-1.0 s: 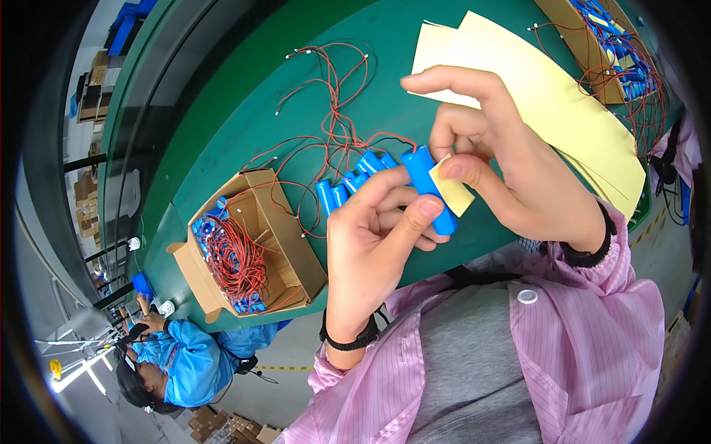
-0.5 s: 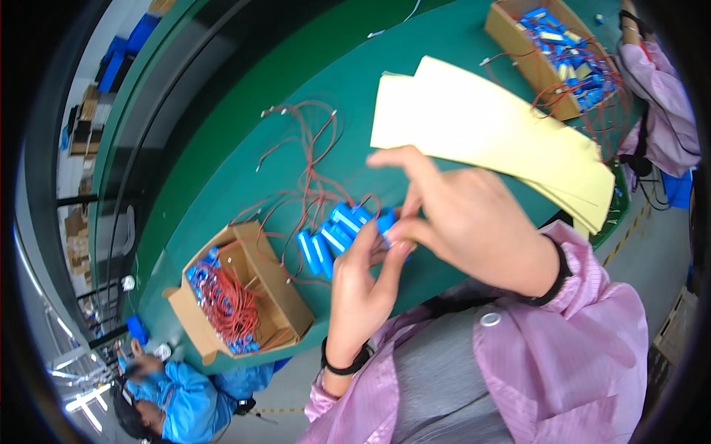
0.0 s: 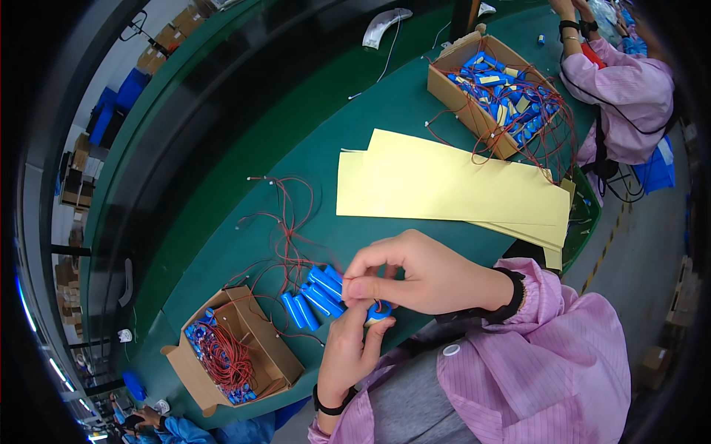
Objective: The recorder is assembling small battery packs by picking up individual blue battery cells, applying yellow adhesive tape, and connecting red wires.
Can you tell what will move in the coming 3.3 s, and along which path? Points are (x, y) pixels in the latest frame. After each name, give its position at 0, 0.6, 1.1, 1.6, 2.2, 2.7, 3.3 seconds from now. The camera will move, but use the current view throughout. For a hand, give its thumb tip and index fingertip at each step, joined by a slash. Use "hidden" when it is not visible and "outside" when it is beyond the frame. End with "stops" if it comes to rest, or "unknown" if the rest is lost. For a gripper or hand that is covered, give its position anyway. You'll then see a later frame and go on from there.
blue battery cell with red wire: (379, 312) (368, 297) (534, 87) (525, 105) hidden hidden hidden
small piece of yellow adhesive tape: (374, 322) (369, 307) (530, 87) (517, 109) hidden hidden hidden
left hand: (388, 319)/(380, 300) (359, 301)/(367, 279) (350, 419)/(394, 401) outside outside outside (381, 252)/(371, 238)
right hand: (353, 295)/(354, 297) (379, 318)/(355, 295) (535, 95)/(537, 59) (525, 103)/(521, 87) (549, 86)/(549, 57) (403, 191)/(373, 186) (381, 182)/(367, 189)

